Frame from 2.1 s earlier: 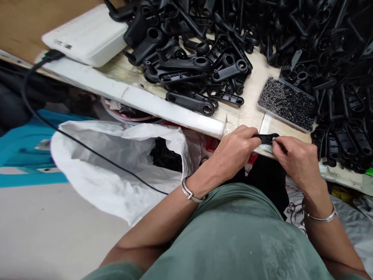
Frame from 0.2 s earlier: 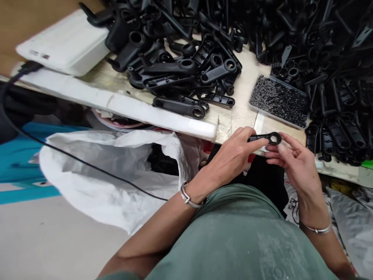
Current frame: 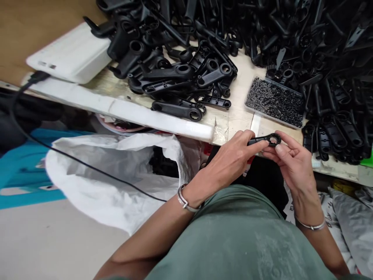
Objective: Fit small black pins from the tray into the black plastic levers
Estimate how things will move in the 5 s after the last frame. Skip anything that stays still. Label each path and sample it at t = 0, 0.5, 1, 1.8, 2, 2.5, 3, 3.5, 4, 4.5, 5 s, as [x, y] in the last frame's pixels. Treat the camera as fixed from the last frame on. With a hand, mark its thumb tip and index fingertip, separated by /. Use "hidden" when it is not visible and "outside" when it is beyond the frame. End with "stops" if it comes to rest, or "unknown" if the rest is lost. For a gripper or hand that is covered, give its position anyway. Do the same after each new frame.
black plastic lever: [262, 140] [264, 139] [331, 117] [310, 130] [311, 132] hidden hidden hidden hidden hidden hidden
black plastic lever: [177, 110] [177, 110] [177, 110] [180, 109] [181, 109] [221, 117] [245, 132] stops
small black pin: hidden hidden hidden hidden hidden hidden hidden [275, 108] [284, 105] [284, 109] [283, 108]
left hand: [247, 148]/[268, 145] [244, 148]/[268, 144] [216, 124]/[228, 112] [184, 107]/[191, 110] [185, 109]/[192, 113] [226, 120]/[231, 124] [240, 134]/[250, 134] [247, 138]/[254, 133] [251, 101]/[252, 114] [257, 99]/[257, 108] [261, 95]/[264, 100]
right hand: [276, 144]/[276, 131] [275, 138]/[276, 128] [348, 100]/[339, 87] [314, 124]/[314, 117] [317, 125]/[315, 119] [284, 117]/[279, 114] [275, 112]/[275, 109] [278, 109]/[274, 109] [285, 103]/[282, 108] [284, 111]/[284, 108] [284, 109]/[284, 108]

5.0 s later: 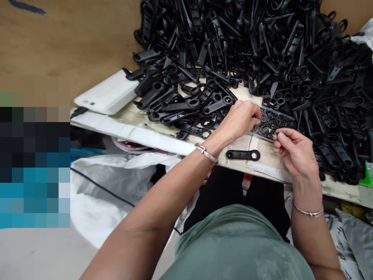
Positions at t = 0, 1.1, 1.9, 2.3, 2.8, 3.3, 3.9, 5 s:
small black pin: [276, 133] [268, 121] [268, 121] [271, 136] [270, 149] [269, 154] [264, 153] [253, 158]
left hand: [256, 121]/[259, 124] [263, 123]/[269, 120] [262, 124]/[271, 118] [266, 139]/[272, 129] [268, 152]/[273, 140] [266, 156]/[272, 144] [254, 156]/[261, 148] [241, 162]/[245, 162]
right hand: [276, 134]/[276, 132] [269, 121]/[270, 119] [268, 122]/[269, 120] [274, 142]/[276, 138] [271, 154]/[272, 151] [270, 156]/[269, 155] [266, 154]/[262, 154] [255, 161]/[256, 167]

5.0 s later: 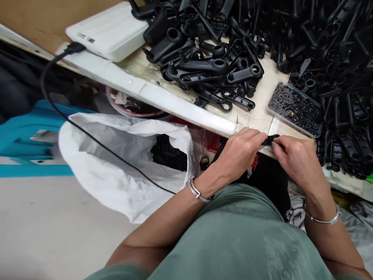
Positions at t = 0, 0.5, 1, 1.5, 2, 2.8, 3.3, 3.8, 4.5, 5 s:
black plastic lever: [266, 140] [265, 138] [265, 139] [264, 141] [271, 141] [274, 143] [282, 143] [278, 143] [369, 106] hidden
left hand: [261, 142]/[264, 143] [258, 146]/[269, 145] [259, 148]/[269, 146] [254, 141]/[268, 130] [265, 144]/[272, 135] [272, 149]/[277, 139] [272, 151]/[283, 144] [271, 149]/[281, 143] [227, 103]/[225, 99] [240, 102]/[237, 109]
right hand: [275, 143]/[273, 150] [278, 142]/[277, 152] [278, 142]/[276, 150] [279, 143]/[270, 147] [280, 143]/[280, 137] [280, 144]/[290, 137] [284, 143]/[296, 133] [285, 140]/[290, 132] outside unknown

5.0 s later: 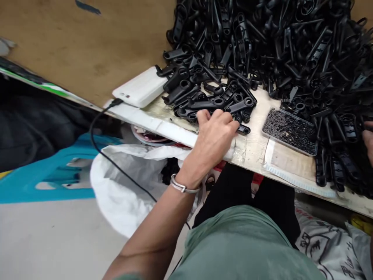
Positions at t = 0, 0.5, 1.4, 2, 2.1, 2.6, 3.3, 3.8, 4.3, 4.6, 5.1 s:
black plastic lever: [238, 128] [239, 133] [258, 149] [268, 150] stops
small black pin: hidden hidden hidden hidden hidden hidden [284, 136] [289, 141] [288, 150] [288, 153] [287, 156]
left hand: [236, 129]/[234, 135] [248, 150]/[255, 146] [244, 152]/[253, 154] [272, 125]/[272, 134] [277, 125]/[275, 135] [274, 127]/[272, 135] [278, 135]/[279, 139] [289, 144]/[288, 145] [291, 154]/[282, 148] [291, 157]/[282, 152] [291, 160]/[284, 154]

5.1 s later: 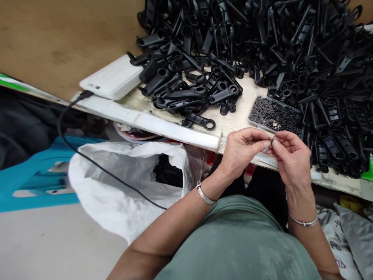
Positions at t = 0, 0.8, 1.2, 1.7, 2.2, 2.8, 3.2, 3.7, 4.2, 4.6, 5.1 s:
black plastic lever: [251, 135] [251, 135] [251, 135] [251, 135] [251, 135] [251, 135] [251, 135] [247, 142] stops
small black pin: [272, 141] [272, 143] [269, 145] [268, 146] [267, 147] [260, 157] [258, 162] [264, 145] [259, 144] hidden hidden
left hand: [275, 144]/[268, 139] [277, 145]/[266, 141] [275, 145]/[268, 145] [261, 148]/[269, 138] [260, 147]/[268, 140] [254, 159]/[262, 154] [248, 161]/[254, 157] [242, 145]/[245, 150] [242, 149]/[245, 155] [240, 151]/[245, 158] [242, 151]/[250, 150]
right hand: [271, 141]/[276, 135] [273, 144]/[273, 143] [272, 147]/[268, 146] [271, 148]/[265, 148] [269, 150]/[265, 148] [261, 161]/[259, 163] [260, 163]/[259, 165] [266, 146]/[264, 149] [263, 146]/[261, 149] [260, 148]/[261, 152] [260, 145]/[258, 149]

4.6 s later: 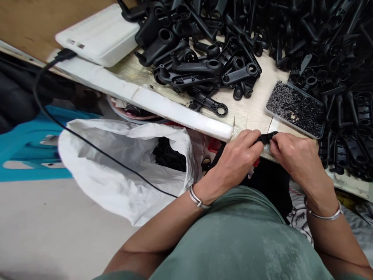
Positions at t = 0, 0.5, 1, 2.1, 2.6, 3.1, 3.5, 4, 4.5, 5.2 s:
black plastic lever: [263, 138] [264, 138] [264, 137] [265, 138] [272, 139] [272, 142] [283, 144] [324, 156] [339, 142] hidden
left hand: [256, 144]/[258, 151] [257, 144]/[265, 144] [258, 145]/[265, 143] [260, 145]/[265, 146] [257, 147]/[275, 143] [259, 150]/[276, 146] [270, 155]/[288, 145] [278, 167]/[294, 149] [239, 121]/[244, 120] [278, 123]/[275, 127]
right hand: [275, 142]/[274, 147] [276, 139]/[272, 143] [276, 138]/[275, 147] [281, 136]/[278, 140] [288, 142]/[287, 131] [289, 142]/[287, 131] [284, 147]/[288, 130] [332, 150]/[333, 127] [350, 139]/[343, 126] [323, 148]/[323, 140]

